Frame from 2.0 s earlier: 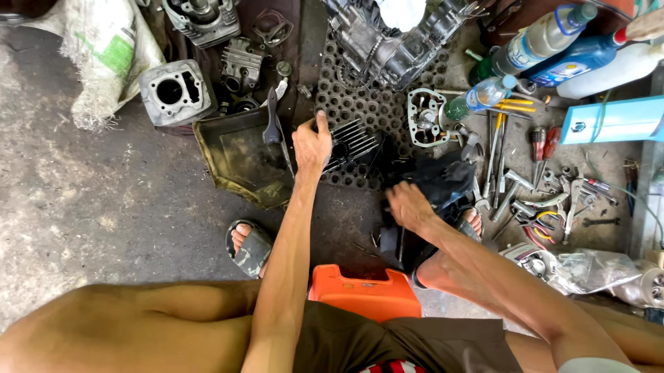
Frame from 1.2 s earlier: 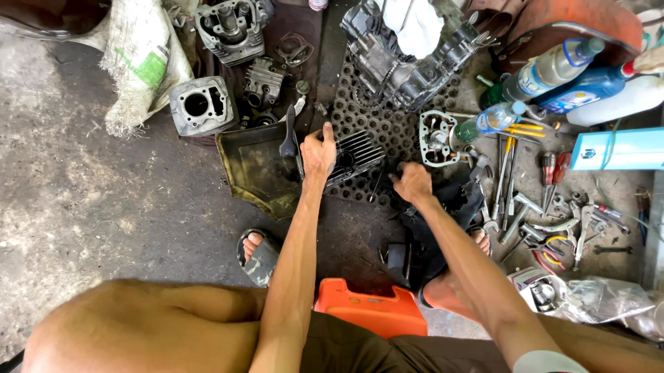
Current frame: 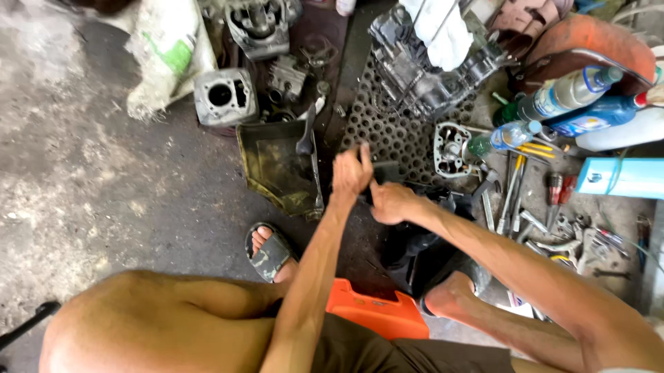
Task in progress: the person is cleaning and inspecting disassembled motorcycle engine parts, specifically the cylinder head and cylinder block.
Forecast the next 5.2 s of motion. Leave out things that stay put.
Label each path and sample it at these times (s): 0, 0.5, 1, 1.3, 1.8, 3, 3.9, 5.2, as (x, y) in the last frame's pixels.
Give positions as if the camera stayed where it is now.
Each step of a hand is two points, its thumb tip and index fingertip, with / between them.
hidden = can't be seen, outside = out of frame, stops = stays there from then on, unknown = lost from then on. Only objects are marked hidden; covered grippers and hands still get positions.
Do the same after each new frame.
finned metal cylinder head: (373, 176) (380, 181) (372, 155) (367, 131) (363, 130) (384, 146) (379, 160) (372, 155)
black cloth rag: (420, 230) (423, 234) (435, 219) (413, 198) (414, 200) (427, 211) (437, 200) (435, 229)
left hand: (374, 145)/(372, 152) (365, 148)/(365, 152) (341, 120)/(342, 128) (320, 112)/(323, 125) (313, 119)/(313, 133) (342, 132)/(349, 141) (348, 131)/(350, 136) (336, 160)/(336, 179)
right hand: (370, 219)/(373, 192) (372, 190)/(373, 193) (390, 198)/(394, 186) (364, 168)/(362, 143) (365, 153)/(367, 148) (388, 169)/(387, 172) (453, 176)/(475, 179) (457, 208)/(459, 202)

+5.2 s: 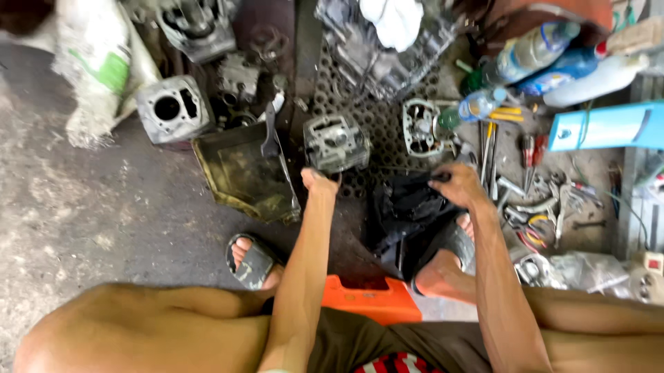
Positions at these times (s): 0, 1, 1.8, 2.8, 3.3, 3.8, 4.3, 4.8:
black cloth rag: (412, 206) (432, 192) (461, 184) (448, 167) (434, 161) (424, 170) (420, 165) (416, 152)
left hand: (300, 153)/(305, 171) (434, 197)/(424, 190) (460, 193)/(445, 173) (447, 174)/(437, 160) (415, 154)/(411, 130) (401, 142)/(386, 121) (414, 146)/(398, 128) (456, 173)/(440, 173)
right hand: (431, 182)/(432, 175) (438, 170)/(435, 170) (487, 175)/(505, 140) (457, 166)/(453, 167) (454, 176)/(453, 154) (458, 179)/(454, 173) (437, 175)/(438, 171) (455, 167)/(453, 165)

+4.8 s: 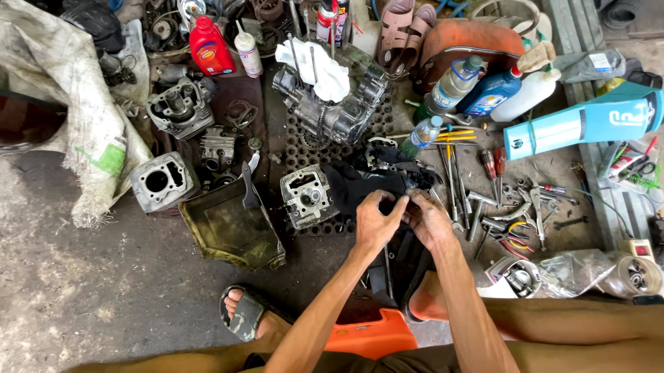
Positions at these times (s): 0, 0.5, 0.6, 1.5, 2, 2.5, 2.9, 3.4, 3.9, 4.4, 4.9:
finned metal cylinder head: (306, 196) (306, 196) (306, 196) (306, 196) (306, 196) (306, 196) (306, 196) (302, 196) (333, 186) (344, 187) (337, 189)
black cloth rag: (371, 186) (388, 189) (391, 190) (390, 203) (403, 202) (400, 209) (378, 197) (378, 197) (382, 208) stops
left hand: (405, 198)/(394, 201) (355, 176)/(356, 182) (354, 172)/(359, 178) (397, 199)/(393, 185) (404, 204)/(404, 209) (400, 203)/(403, 223) (334, 230)/(321, 229) (279, 213)/(294, 230) (343, 210)/(313, 193) (349, 210)/(323, 190) (327, 211)/(318, 182)
right hand: (409, 194)/(408, 193) (421, 189)/(421, 191) (428, 191)/(429, 190) (394, 195)/(397, 187) (418, 188)/(430, 196) (408, 199)/(428, 217) (337, 209)/(347, 208) (326, 212)/(339, 191) (361, 209)/(364, 209) (393, 208)/(394, 204) (350, 226)/(354, 221)

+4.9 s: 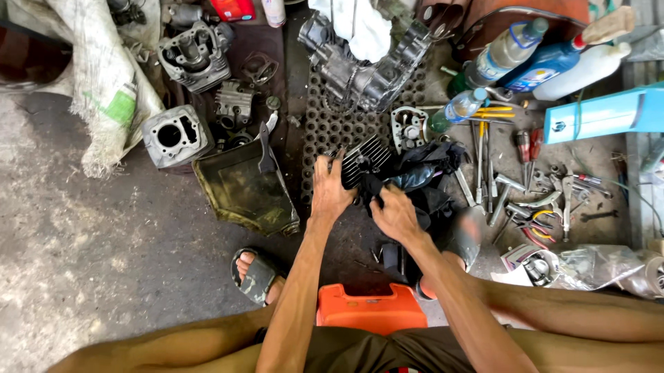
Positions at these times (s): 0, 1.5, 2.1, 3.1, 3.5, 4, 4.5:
finned metal cylinder head: (362, 162) (362, 159) (363, 160) (364, 163) (363, 164) (351, 171) (349, 173)
black cloth rag: (412, 186) (401, 187) (406, 190) (415, 184) (414, 189) (417, 188) (407, 201)
left hand: (350, 185)/(343, 152) (351, 184)/(345, 154) (353, 189)/(345, 154) (362, 188)/(348, 157) (364, 187)/(344, 150) (349, 194)/(334, 157) (344, 196)/(329, 154)
right hand: (372, 201)/(375, 196) (362, 169)/(376, 158) (362, 188)/(370, 176) (375, 195)/(376, 184) (390, 185)/(395, 179) (357, 202)/(367, 191) (343, 211)/(346, 204)

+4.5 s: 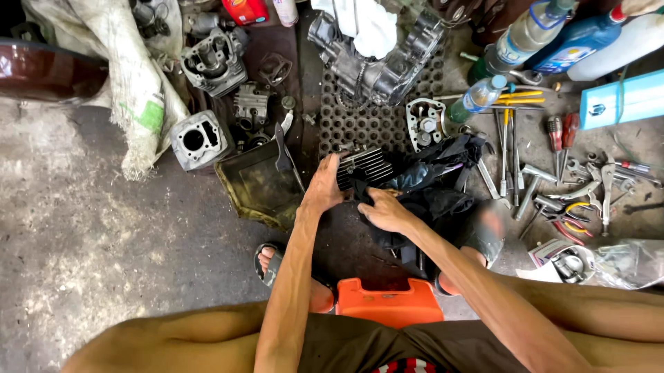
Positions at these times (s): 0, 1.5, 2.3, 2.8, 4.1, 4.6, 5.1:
finned metal cylinder head: (362, 170) (362, 177) (359, 171) (342, 158) (338, 170) (340, 168) (334, 167)
black cloth rag: (420, 197) (412, 202) (404, 187) (386, 192) (399, 193) (380, 204) (379, 199)
left hand: (357, 194)/(340, 152) (354, 199)/(341, 155) (353, 203)/(341, 163) (347, 185)/(335, 138) (322, 189)/(329, 151) (320, 185)/(331, 143) (316, 187)/(326, 153)
right hand: (355, 209)/(359, 202) (369, 218)/(374, 206) (407, 146)/(400, 149) (353, 174)/(366, 174) (341, 205)/(340, 175) (333, 204)/(339, 175) (355, 188)/(343, 174)

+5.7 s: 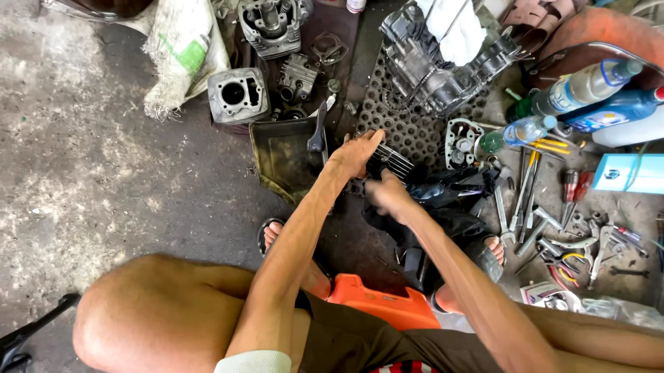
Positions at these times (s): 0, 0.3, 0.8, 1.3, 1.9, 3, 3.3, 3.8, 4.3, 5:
left hand: (357, 173)/(381, 134) (361, 171)/(377, 142) (362, 175)/(381, 143) (362, 174)/(379, 142) (367, 176)/(380, 144) stops
right hand: (362, 189)/(380, 173) (410, 193)/(394, 179) (404, 184)/(392, 173) (400, 193)/(391, 176) (379, 205)/(386, 186) (395, 207)/(392, 192) (405, 199)/(395, 180) (386, 201)/(390, 185) (401, 173)/(409, 174) (384, 174)/(395, 180)

